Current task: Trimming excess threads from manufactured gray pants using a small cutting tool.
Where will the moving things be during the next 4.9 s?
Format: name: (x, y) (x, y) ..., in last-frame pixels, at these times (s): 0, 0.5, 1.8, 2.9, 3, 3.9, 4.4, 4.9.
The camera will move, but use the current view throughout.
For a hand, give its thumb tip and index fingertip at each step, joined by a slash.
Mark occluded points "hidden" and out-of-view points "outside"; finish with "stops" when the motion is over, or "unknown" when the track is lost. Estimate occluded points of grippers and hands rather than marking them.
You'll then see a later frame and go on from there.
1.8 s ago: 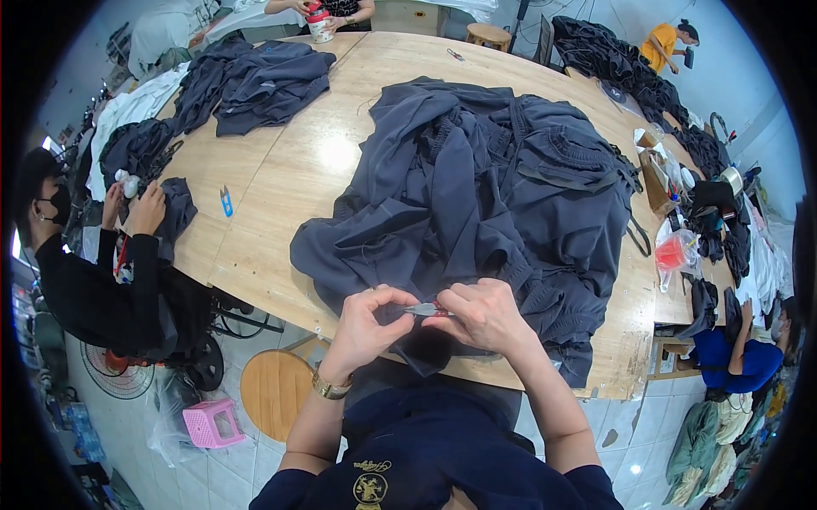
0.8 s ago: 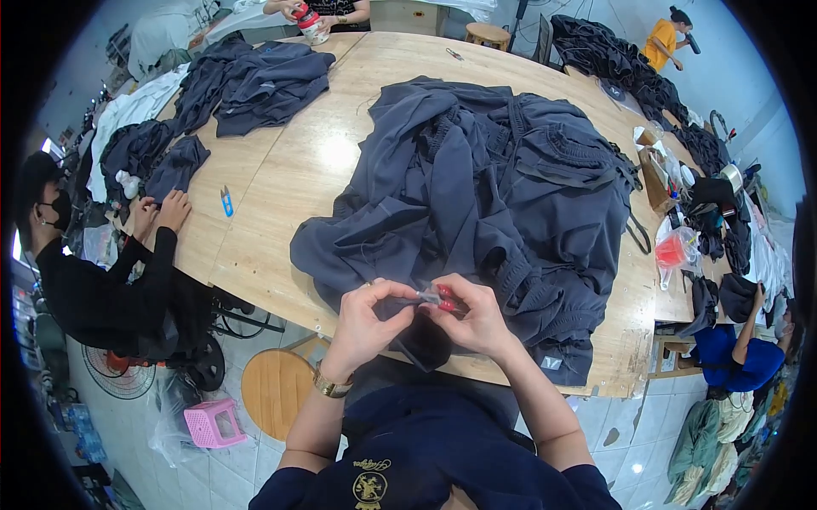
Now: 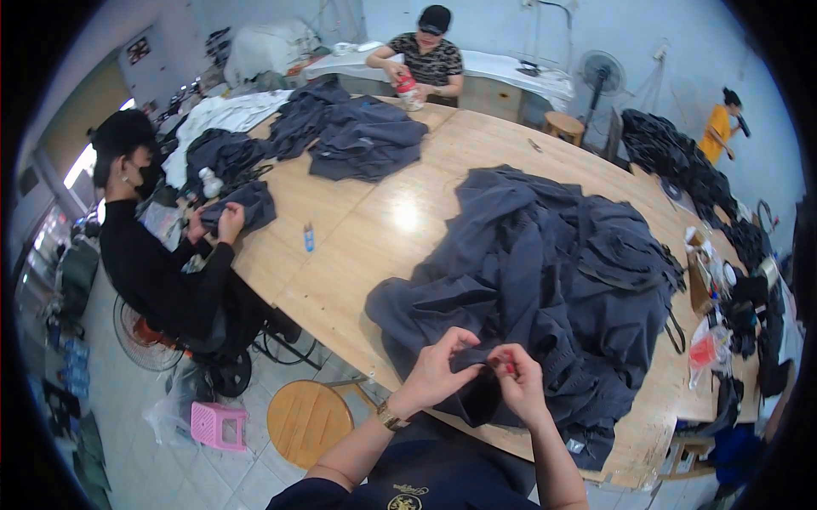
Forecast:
red-handled thread snips: (500, 366) (502, 363) (515, 376) (515, 369) (529, 368) (475, 384) (492, 385) (501, 373)
gray pants: (440, 329) (439, 346) (448, 339) (457, 344) (454, 344) stops
left hand: (477, 370)/(475, 343) (476, 360)/(488, 334) (455, 379)/(462, 332) (467, 372)/(466, 348) (461, 369)/(460, 346) (455, 372)/(460, 354) (459, 374)/(452, 346) (456, 376)/(453, 347)
right hand: (497, 368)/(492, 358) (495, 358)/(494, 351) (497, 372)/(499, 372) (494, 370)/(490, 375) (505, 369)/(501, 372) (468, 387)/(471, 372) (483, 387)/(490, 386) (484, 373)/(483, 371)

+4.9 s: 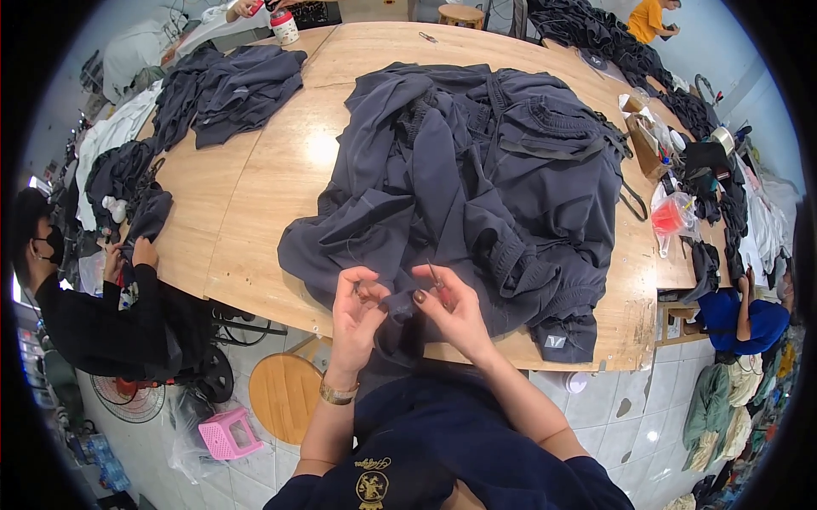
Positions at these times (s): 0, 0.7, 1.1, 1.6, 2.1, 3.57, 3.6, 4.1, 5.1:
red-handled thread snips: (439, 286) (466, 279) (467, 277) (458, 278) (458, 277) (484, 261) (488, 260) (499, 285) (476, 261)
gray pants: (368, 265) (374, 269) (377, 267) (377, 266) (377, 266) (380, 274) (381, 274) (385, 280) (394, 279)
left hand: (388, 305)/(372, 274) (413, 311)/(399, 270) (413, 318)/(399, 271) (400, 302)/(405, 282) (411, 301)/(402, 262) (412, 322)/(406, 319) (406, 320)/(399, 316) (354, 247)/(351, 233) (392, 277)/(387, 245)
right hand: (419, 292)/(418, 289) (438, 284)/(442, 295) (440, 281)/(442, 295) (434, 277)/(437, 282) (436, 286)/(427, 283) (461, 277)/(455, 270) (462, 278)/(456, 270) (488, 309)/(477, 283) (446, 264)/(446, 268)

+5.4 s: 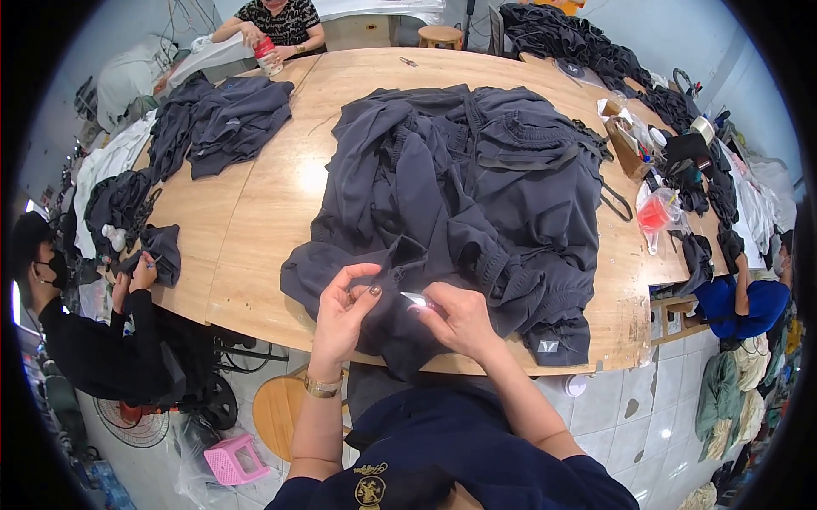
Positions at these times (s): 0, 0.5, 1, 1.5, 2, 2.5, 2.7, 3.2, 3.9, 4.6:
red-handled thread snips: (423, 302) (416, 301) (415, 297) (413, 299) (414, 299) (416, 301) (414, 302) (435, 270) (419, 284) (412, 295)
right hand: (413, 310)/(430, 303) (408, 312)/(428, 302) (410, 308)/(433, 301) (412, 312)/(430, 300) (413, 313)/(431, 301) (412, 313)/(429, 301) (408, 315)/(432, 304) (417, 279)/(424, 285) (414, 292)/(425, 291) (405, 306)/(428, 299)

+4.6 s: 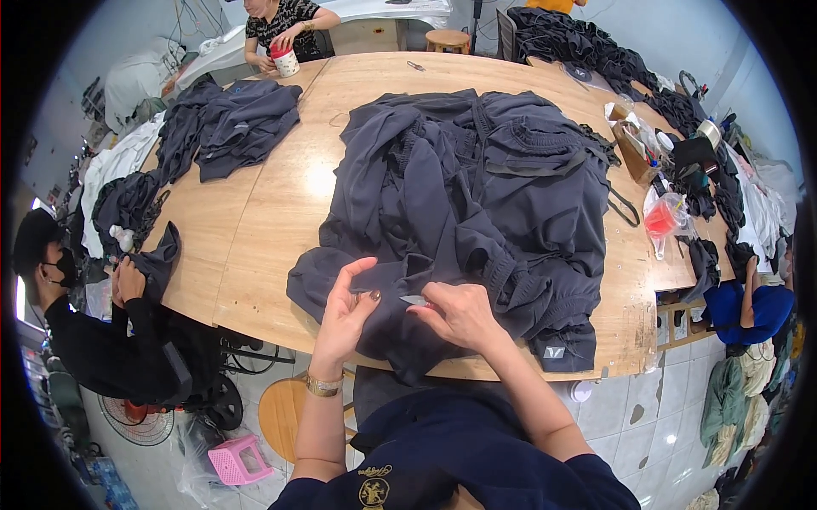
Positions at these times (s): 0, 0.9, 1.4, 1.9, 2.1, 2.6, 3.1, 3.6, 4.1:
red-handled thread snips: (419, 301) (421, 277) (399, 356) (436, 321) (426, 309) (415, 318) (422, 310) (423, 323) (420, 317)
gray pants: (384, 302) (382, 303) (368, 306) (374, 302) stops
left hand: (381, 295)/(376, 261) (382, 304)/(372, 266) (374, 323)/(388, 343) (372, 311)/(386, 312) (374, 313)/(390, 312) (380, 319)/(395, 309) (385, 318)/(398, 310) (389, 323)/(402, 314) (382, 320)/(397, 313)
right hand: (411, 312)/(435, 305) (414, 300)/(417, 286) (408, 344)/(409, 336) (422, 332)/(435, 323) (420, 325)/(437, 314) (410, 329)/(430, 313) (414, 325)/(432, 310) (412, 335)/(415, 326) (413, 329)/(437, 320)

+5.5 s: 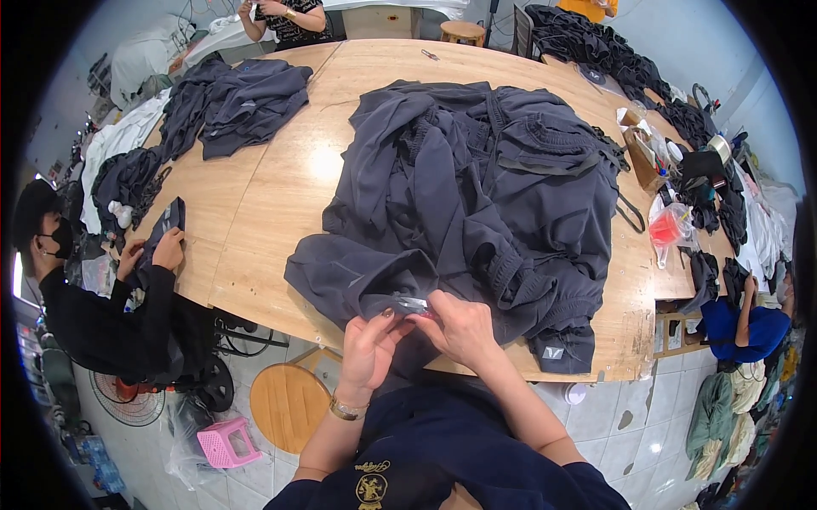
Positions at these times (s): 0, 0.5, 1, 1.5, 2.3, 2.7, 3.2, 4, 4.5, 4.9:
red-handled thread snips: (419, 306) (425, 306) (422, 304) (417, 306) (410, 308) (409, 308) (418, 301) (464, 234) (456, 266) (426, 297)
left hand: (385, 311)/(401, 306) (388, 311)/(399, 301) (392, 312)/(401, 301) (391, 312)/(400, 301) (388, 312)/(398, 307) (391, 311)/(397, 307) (390, 311)/(397, 307) (334, 296)/(361, 279) (355, 297)/(377, 286) (353, 300)/(386, 294)

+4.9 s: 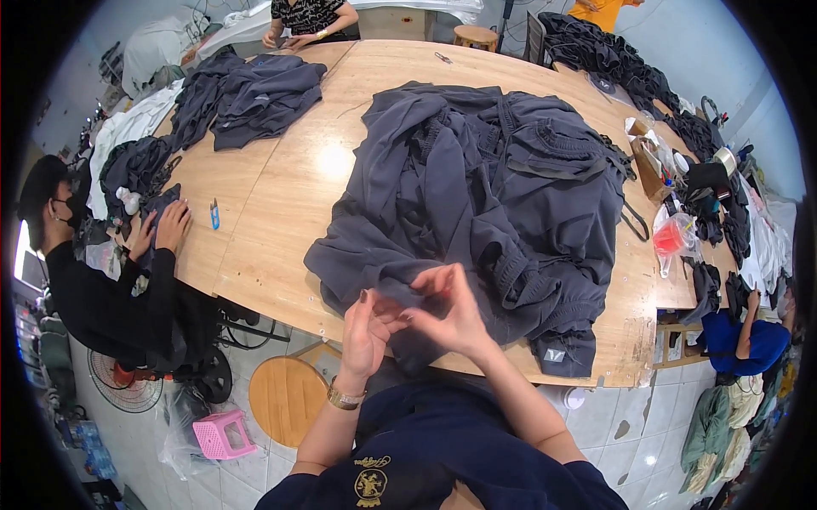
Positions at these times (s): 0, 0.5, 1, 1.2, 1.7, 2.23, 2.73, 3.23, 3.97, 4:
red-handled thread snips: (434, 293) (488, 263) (576, 241) (576, 239) (566, 266) (558, 284) (456, 300) (544, 272) (577, 277) (578, 279)
gray pants: (393, 286) (392, 293) (437, 297) (445, 295) (429, 267) (446, 279) (439, 276) (452, 278) (439, 303) (440, 303)
left hand: (361, 292)/(394, 288) (332, 277)/(327, 262) (318, 238)/(326, 235) (379, 255)/(383, 268) (306, 234)/(307, 235) (388, 300)/(387, 288) (356, 287)/(346, 281) (387, 289)/(379, 288) (342, 213)/(331, 194) (340, 218)/(332, 200)
right hand: (412, 301)/(440, 288) (456, 290)/(472, 283) (538, 258)/(556, 246) (539, 268)/(549, 245) (602, 252)/(609, 220) (534, 274)/(545, 282) (440, 299)/(454, 292) (506, 276)/(524, 281) (553, 269)/(562, 278) (554, 269)/(563, 279)

